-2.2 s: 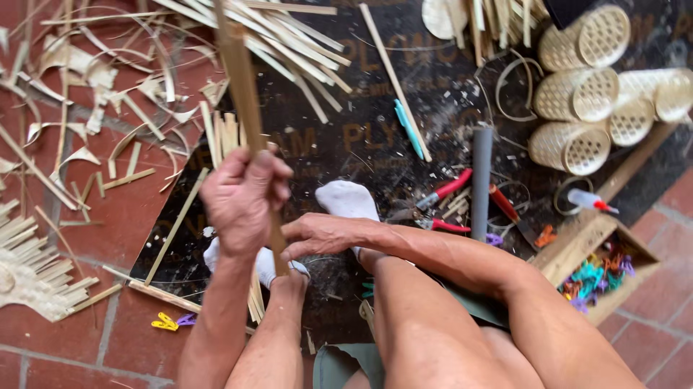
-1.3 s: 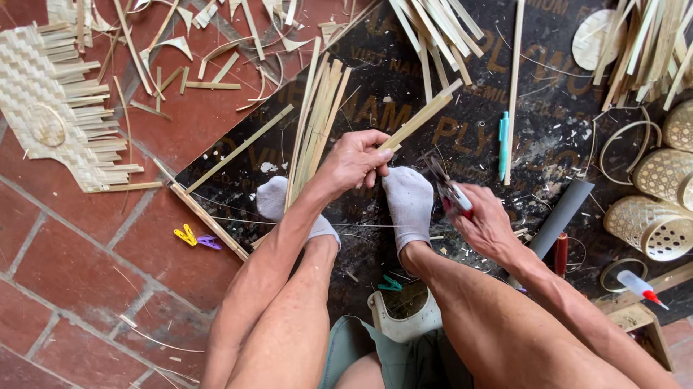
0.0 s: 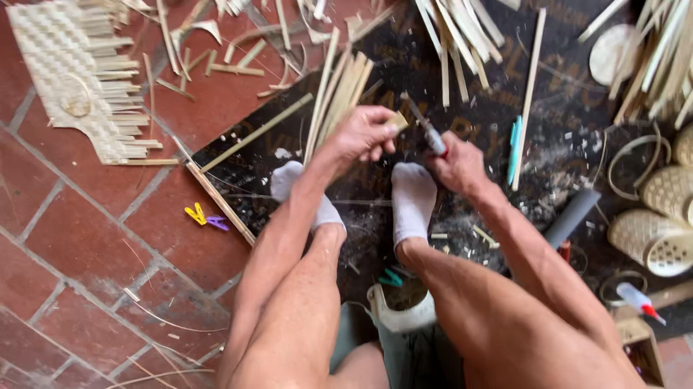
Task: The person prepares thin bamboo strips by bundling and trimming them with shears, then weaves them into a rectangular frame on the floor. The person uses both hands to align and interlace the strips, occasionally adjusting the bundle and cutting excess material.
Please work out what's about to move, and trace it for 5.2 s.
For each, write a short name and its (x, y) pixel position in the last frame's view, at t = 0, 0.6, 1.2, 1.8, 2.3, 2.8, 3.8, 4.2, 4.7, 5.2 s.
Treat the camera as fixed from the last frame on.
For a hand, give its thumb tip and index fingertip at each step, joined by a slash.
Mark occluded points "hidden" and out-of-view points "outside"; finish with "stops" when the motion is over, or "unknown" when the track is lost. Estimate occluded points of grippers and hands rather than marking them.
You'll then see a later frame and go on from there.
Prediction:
red-handled pruning shears: (430, 132) (440, 184) (443, 178) stops
bundle of bamboo strips: (374, 140) (362, 174) (357, 159) (379, 152) (396, 128) (444, 115) hidden hidden hidden hidden
bundle of bamboo strips: (344, 95) (344, 95) (344, 95) (344, 95) (344, 95) (344, 95) (329, 127) (324, 134) (327, 135) (333, 132)
bundle of thin bamboo strips: (325, 95) (325, 95) (325, 95) (325, 95) (325, 95) (325, 95) (326, 116) (317, 125) (319, 127) (323, 122)
short single bamboo strip: hidden hidden (398, 136) (440, 118) (447, 119) (521, 176) (394, 152) (357, 142) (360, 139) (364, 139)
left hand: (396, 129)/(402, 127) (396, 131)/(405, 120) (394, 113)/(398, 98) (401, 119)/(406, 109) (409, 121)/(414, 116) (390, 121)/(390, 98) (326, 137)/(326, 128) (327, 134)/(326, 124) stops
right hand: (430, 157)/(442, 153) (422, 168)/(421, 159) (380, 148)/(368, 149) (423, 104)/(416, 102) (422, 107)/(420, 109) (524, 137)/(523, 141) (376, 133)/(370, 135) (335, 120)/(336, 125) (340, 118)/(341, 120) (341, 120)/(342, 122)

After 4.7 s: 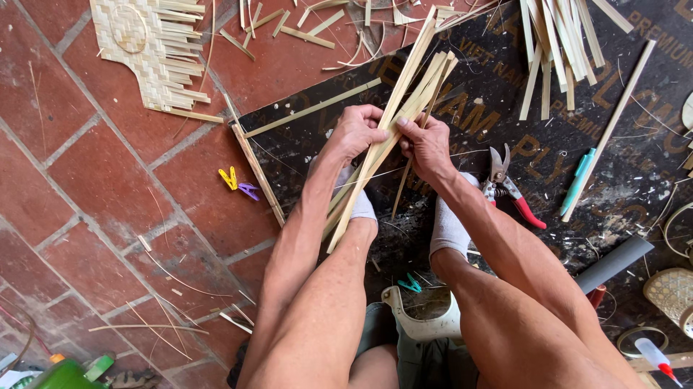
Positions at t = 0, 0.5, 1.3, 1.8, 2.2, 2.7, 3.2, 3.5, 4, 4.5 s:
bundle of bamboo strips: (394, 135) (400, 133) (406, 131) (458, 116) (509, 102) (518, 88) (490, 109) (493, 107) (516, 116) (448, 75)
bundle of thin bamboo strips: (384, 124) (388, 120) (384, 116) (372, 113) (385, 130) stops
short single bamboo strip: (416, 143) (419, 144) (419, 146) (454, 153) (545, 101) (546, 98) (523, 113) (519, 114) (542, 144) hidden
left hand: (386, 135)/(389, 121) (384, 131)/(385, 117) (381, 125)/(382, 114) (368, 120)/(363, 105) (423, 132)/(416, 104) (449, 139)/(460, 122) (441, 139)/(452, 151) (445, 140)/(456, 147) (471, 123)/(468, 114) (449, 129)/(456, 79)
right hand: (400, 118)/(400, 120) (401, 120)/(400, 122) (406, 123)/(407, 126) (457, 110)/(458, 110) (499, 90)/(496, 88) (493, 92)/(489, 82) (480, 104)/(479, 86) (481, 102)/(477, 88) (481, 127)/(495, 110) (435, 142)/(435, 132)

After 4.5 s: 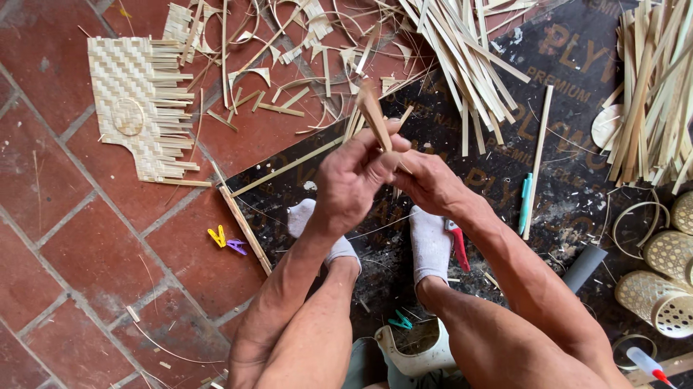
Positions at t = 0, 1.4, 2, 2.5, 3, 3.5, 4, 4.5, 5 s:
red-handled pruning shears: (456, 233) (456, 233) (456, 233) (456, 233) (456, 233) (456, 233) (456, 233) (461, 205) (473, 208)
bundle of bamboo strips: (377, 128) (396, 135) (425, 166) (447, 166) (432, 109) (389, 121) (377, 161) (409, 162) (391, 181)
left hand: (390, 166)/(390, 130) (409, 159)/(416, 136) (426, 169)/(433, 144) (438, 169)/(433, 135) (423, 129)/(430, 108) (396, 86)/(405, 79) (380, 79)/(385, 90) (425, 156)/(432, 148) (417, 168)/(421, 162)
right hand: (389, 179)/(389, 172) (402, 188)/(396, 188) (399, 186)/(401, 180) (391, 173)/(395, 172) (366, 222)/(380, 235) (352, 214)/(373, 232) (354, 205)/(375, 228) (449, 228)/(473, 194) (472, 229)/(472, 210)

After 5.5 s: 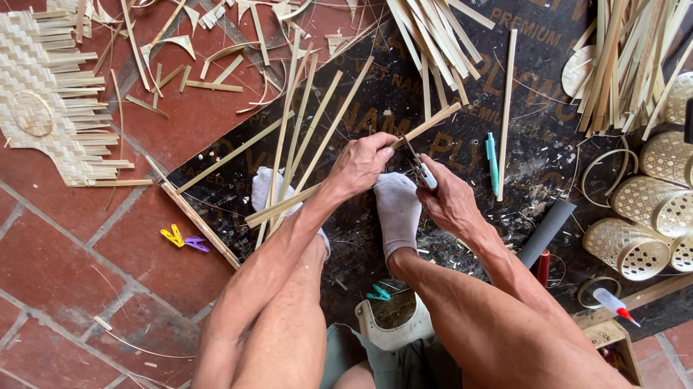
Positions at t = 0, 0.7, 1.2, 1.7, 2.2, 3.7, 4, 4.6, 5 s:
red-handled pruning shears: (422, 171) (414, 169) (413, 168) (394, 194) stops
bundle of bamboo strips: (357, 162) (363, 162) (339, 170) (339, 168) (321, 153) hidden hidden hidden hidden
bundle of thin bamboo strips: (303, 138) (303, 138) (303, 138) (303, 138) (303, 138) (305, 133) (310, 137) (342, 138) (353, 137)
short single bamboo strip: hidden hidden hidden hidden (378, 195) (431, 203) (369, 198) (361, 179) (352, 194)
left hand: (391, 148)/(395, 140) (386, 151)/(396, 147) (372, 147)/(379, 145) (375, 147)/(379, 137) (351, 126)/(354, 110) (288, 134)/(288, 135) (317, 144)/(312, 145) (336, 159)/(344, 160) (353, 154)/(360, 148)
right hand: (420, 190)/(421, 153) (409, 185)/(411, 173) (421, 187)/(433, 143) (393, 129)/(396, 136) (436, 144)/(440, 132) (448, 113)/(434, 122) (383, 146)/(378, 146) (364, 127)/(362, 132) (360, 125)/(361, 133)

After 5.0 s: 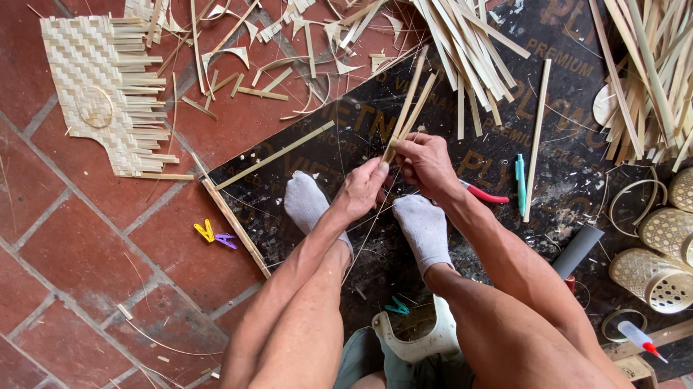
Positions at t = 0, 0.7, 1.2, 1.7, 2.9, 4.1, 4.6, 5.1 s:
bundle of thin bamboo strips: (390, 151) (409, 121) (412, 129) (436, 141) (369, 108) (393, 113) (379, 170) (363, 110)
short single bamboo strip: (381, 205) (407, 164) (408, 163) hidden (377, 163) hidden hidden hidden
left hand: (385, 168)/(391, 163) (404, 140)/(413, 151) (405, 142)/(428, 154) (428, 170)/(429, 149) (348, 97)/(382, 83) (390, 141)/(406, 109) (422, 158)/(414, 143) (401, 131)/(404, 125)
right hand: (395, 141)/(394, 148) (420, 100)/(415, 99) (424, 108)/(421, 93) (403, 173)/(405, 162) (366, 199)/(367, 213) (386, 160)/(392, 154) (387, 150)/(393, 139) (376, 152)/(377, 143)

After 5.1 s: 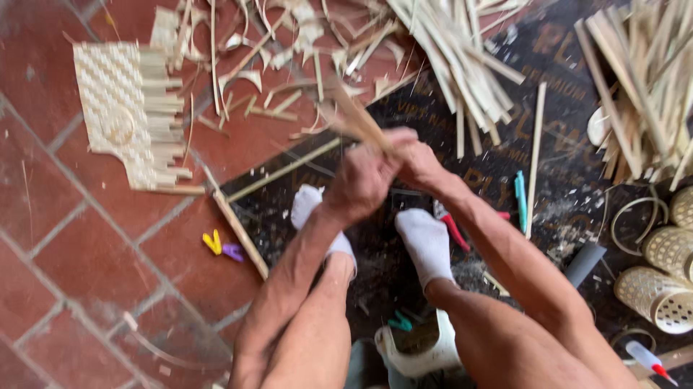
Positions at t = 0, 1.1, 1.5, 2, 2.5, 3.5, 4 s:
red-handled pruning shears: (447, 219) (447, 219) (447, 219) (447, 219) (446, 191) (430, 194) (429, 187)
bundle of thin bamboo strips: (368, 130) (359, 116) (417, 123) (386, 166) (387, 178) (388, 188) (358, 194)
left hand: (404, 149)/(406, 144) (353, 114)/(373, 98) (404, 138)/(415, 134) (397, 157)/(404, 160) (401, 167)/(408, 173) (407, 179)/(416, 181) (403, 171)/(411, 175)
right hand: (381, 169)/(382, 160) (366, 206)/(366, 202) (366, 221)/(364, 205) (445, 231)/(462, 187) (456, 222)/(459, 210) (434, 221)/(438, 183) (423, 203)/(428, 195)

